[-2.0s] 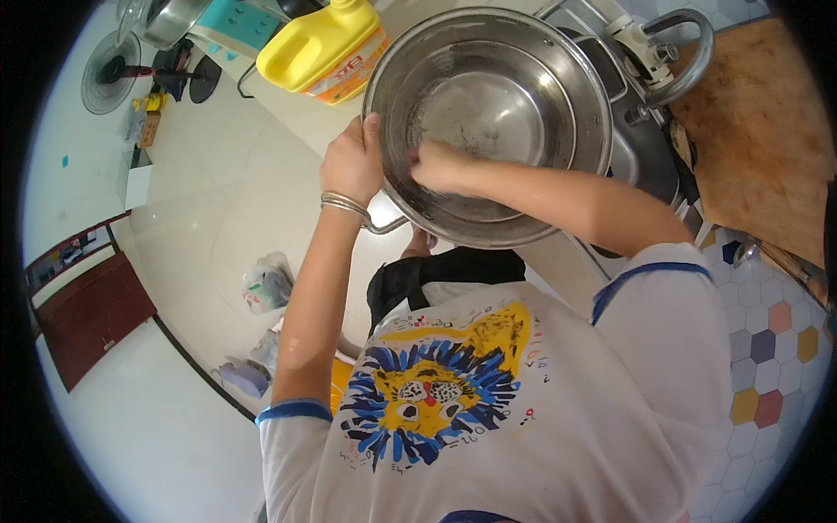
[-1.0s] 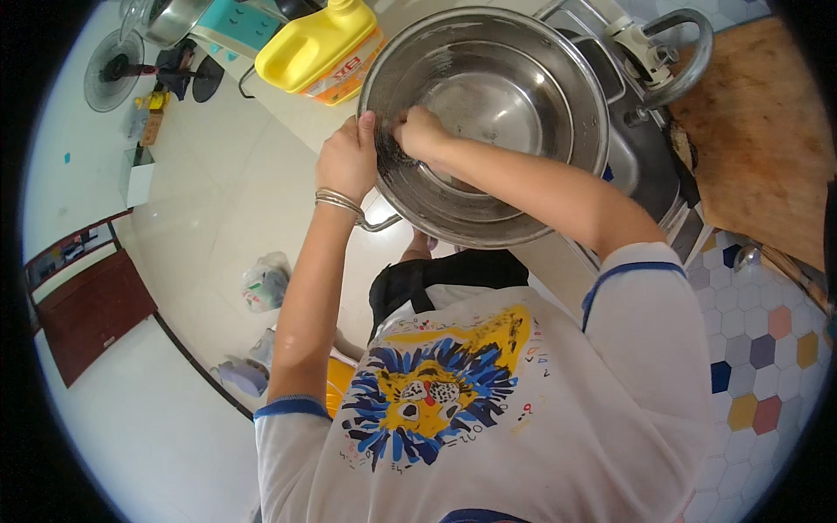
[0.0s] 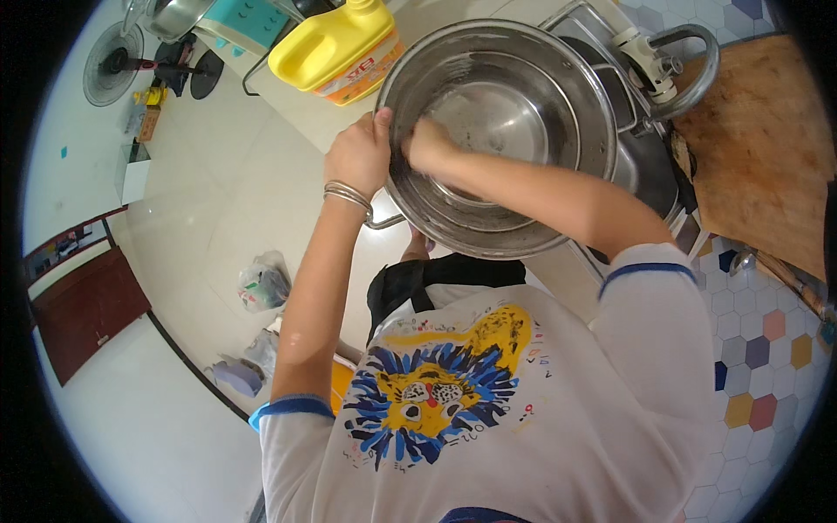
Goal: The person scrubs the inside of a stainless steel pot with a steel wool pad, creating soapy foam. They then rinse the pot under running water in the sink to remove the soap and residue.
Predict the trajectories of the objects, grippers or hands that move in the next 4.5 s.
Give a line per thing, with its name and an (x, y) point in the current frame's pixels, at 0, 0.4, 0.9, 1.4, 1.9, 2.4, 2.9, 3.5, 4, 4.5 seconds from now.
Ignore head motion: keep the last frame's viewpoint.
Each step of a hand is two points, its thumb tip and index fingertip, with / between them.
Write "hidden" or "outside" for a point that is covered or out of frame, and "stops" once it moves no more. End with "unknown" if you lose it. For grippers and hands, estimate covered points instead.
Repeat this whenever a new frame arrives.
steel wool pad: (408, 152) (409, 139) (454, 205) (417, 144) (432, 191) (416, 180) (473, 219) (426, 187) (428, 190) (414, 133)
left hand: (386, 110)/(375, 138) (387, 105)/(377, 132) (378, 114)/(370, 142) (388, 109)/(377, 135) (385, 112)/(377, 140) (382, 113)/(373, 142) (378, 111)/(368, 141) (387, 97)/(376, 124) (387, 94)/(372, 121) (391, 91)/(373, 116)
right hand: (399, 144)/(405, 148) (404, 131)/(410, 140) (439, 185)/(443, 178) (410, 134)/(422, 135) (424, 173)/(435, 168) (421, 178)/(411, 176) (442, 199)/(435, 198) (423, 177)/(418, 173) (426, 176)/(420, 172) (409, 134)/(406, 133)

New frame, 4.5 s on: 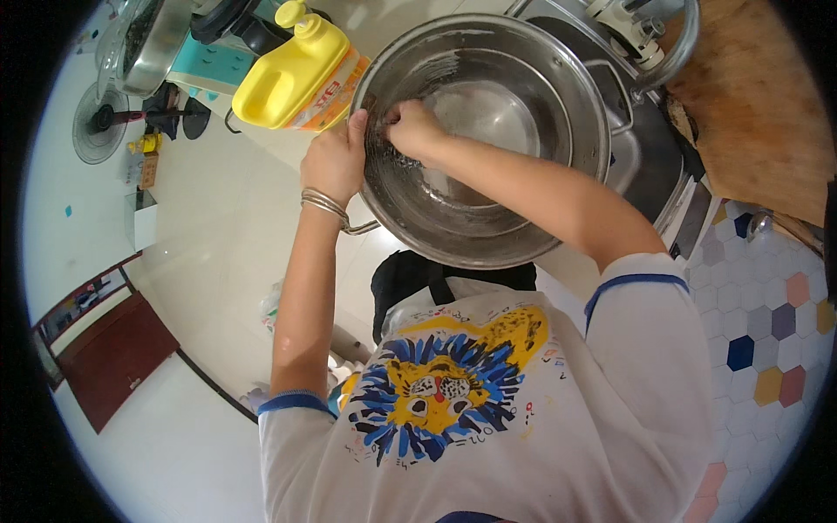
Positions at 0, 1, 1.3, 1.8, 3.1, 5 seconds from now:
stainless steel pot: (481, 135) (478, 138) (475, 132) (478, 131) (476, 133) (460, 147)
steel wool pad: (398, 148) (392, 143) (393, 140) (400, 121) (389, 132) (448, 219)
left hand: (362, 113)/(350, 140) (364, 121)/(347, 103) (364, 142)/(343, 93) (368, 152)/(358, 98) (366, 153)/(361, 97) (344, 139)/(322, 105)
right hand: (392, 150)/(390, 149) (388, 139)/(388, 133) (390, 116)/(393, 110) (395, 103)/(397, 98) (395, 105)/(398, 101) (440, 223)/(428, 206)

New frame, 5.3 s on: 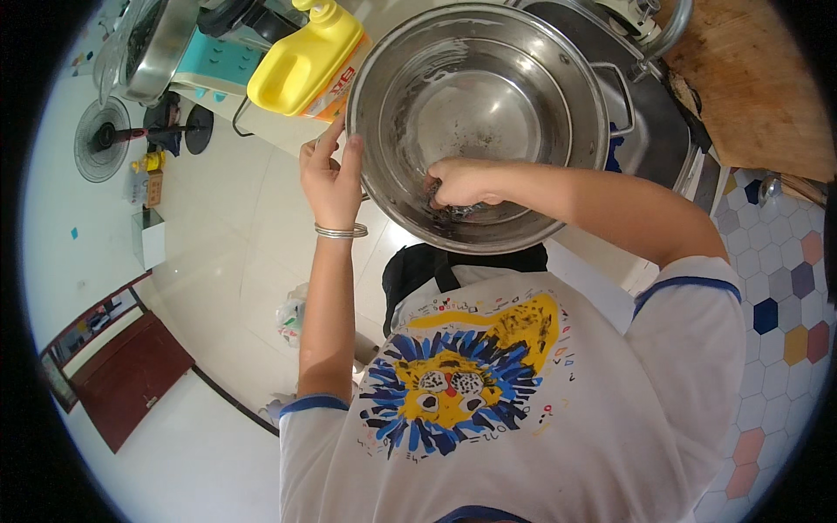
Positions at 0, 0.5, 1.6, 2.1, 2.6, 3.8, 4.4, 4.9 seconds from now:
stainless steel pot: (477, 127) (482, 130) (489, 133) (490, 134) (496, 131) (499, 130) (502, 123) (497, 123)
steel wool pad: (449, 204) (395, 163) (408, 174) (472, 224) (432, 193) (473, 226) (417, 156) (475, 205)
left hand: (357, 141)/(342, 122) (359, 124)/(348, 108) (368, 97)/(354, 86) (372, 92)/(357, 83) (378, 87)/(364, 77) (382, 85)/(366, 74) stops
right hand: (431, 196)/(424, 186) (388, 161)/(387, 157) (417, 194)/(414, 189) (456, 213)/(448, 211) (428, 193)/(423, 187) (450, 204)/(445, 205) (425, 167)/(419, 163) (456, 187)/(451, 182)

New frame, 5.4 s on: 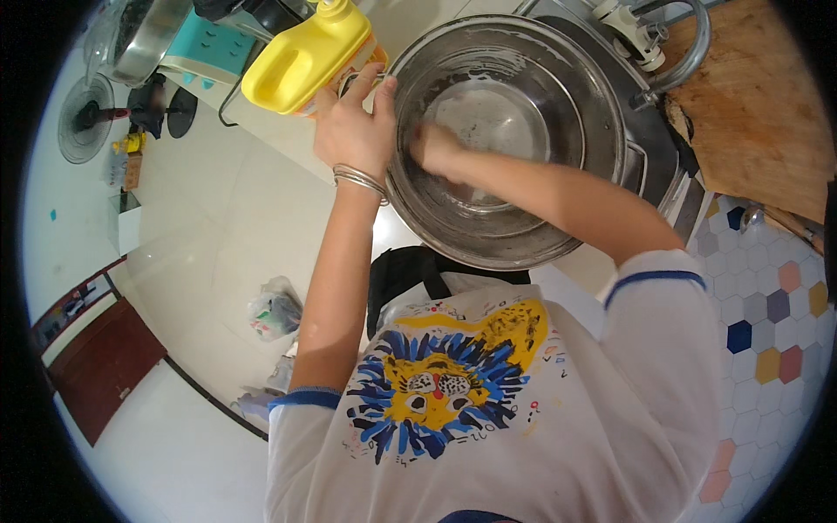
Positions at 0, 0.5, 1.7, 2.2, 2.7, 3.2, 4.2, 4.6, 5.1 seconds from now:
steel wool pad: (418, 153) (416, 139) (425, 88) (431, 94) (430, 122) (431, 181) (455, 212) (455, 213) (445, 210)
right hand: (421, 148)/(420, 145) (417, 117)/(418, 113) (426, 81)/(430, 71) (432, 84)/(435, 77) (435, 124)/(422, 106) (431, 188)/(423, 179) (442, 196)/(432, 193) (440, 192)/(432, 188) (461, 214)/(449, 210)

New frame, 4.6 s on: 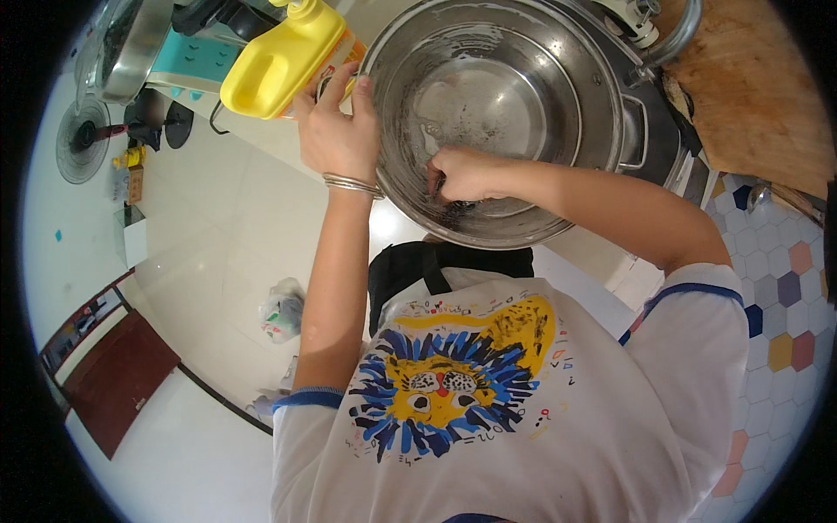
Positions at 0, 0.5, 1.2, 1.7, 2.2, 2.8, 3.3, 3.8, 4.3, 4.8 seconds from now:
stainless steel pot: (493, 122) (497, 124) (495, 127) (496, 133) (495, 132) (499, 130) (497, 129) (502, 130) (503, 132) (509, 133)
steel wool pad: (450, 204) (440, 201) (445, 203) (421, 190) (480, 217) (435, 206) (470, 225) (485, 220) (430, 187) (465, 204)
right hand: (434, 183)/(426, 180) (456, 205)/(444, 202) (454, 206)/(443, 202) (441, 202)/(431, 198) (482, 229)/(471, 221) (443, 239)/(441, 227) (476, 235)/(468, 230) (488, 216)/(479, 219) (450, 200)/(437, 199) (463, 199)/(459, 193)

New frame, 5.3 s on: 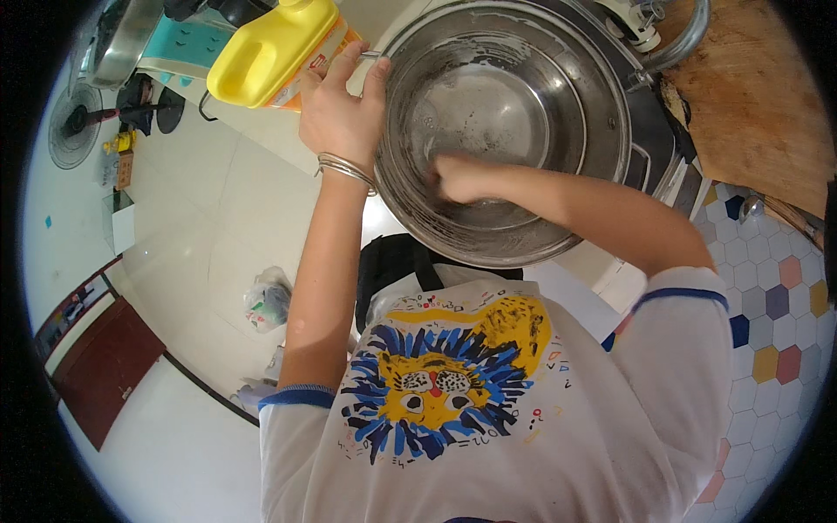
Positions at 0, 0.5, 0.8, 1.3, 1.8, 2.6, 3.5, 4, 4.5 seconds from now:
stainless steel pot: (502, 133) (499, 135) (496, 134) (493, 135) (493, 134) (483, 131) stops
steel wool pad: (441, 187) (413, 122) (431, 164) (455, 88) (475, 138) (450, 145) (484, 84) (484, 137) (448, 119)
left hand: (385, 62)/(360, 46) (389, 61)/(374, 45) (391, 61)/(375, 44) (394, 62)/(377, 44) (393, 62)/(378, 44) (398, 68)/(382, 46) (392, 81)/(377, 46) (397, 78)/(382, 44) (391, 82)/(377, 47)
right hand: (439, 179)/(431, 172) (420, 123)/(415, 113) (447, 146)/(445, 137) (462, 115)/(457, 106) (468, 139)/(472, 133) (450, 146)/(458, 139) (469, 111)/(474, 102) (480, 131)/(488, 123) (451, 127)/(456, 118)

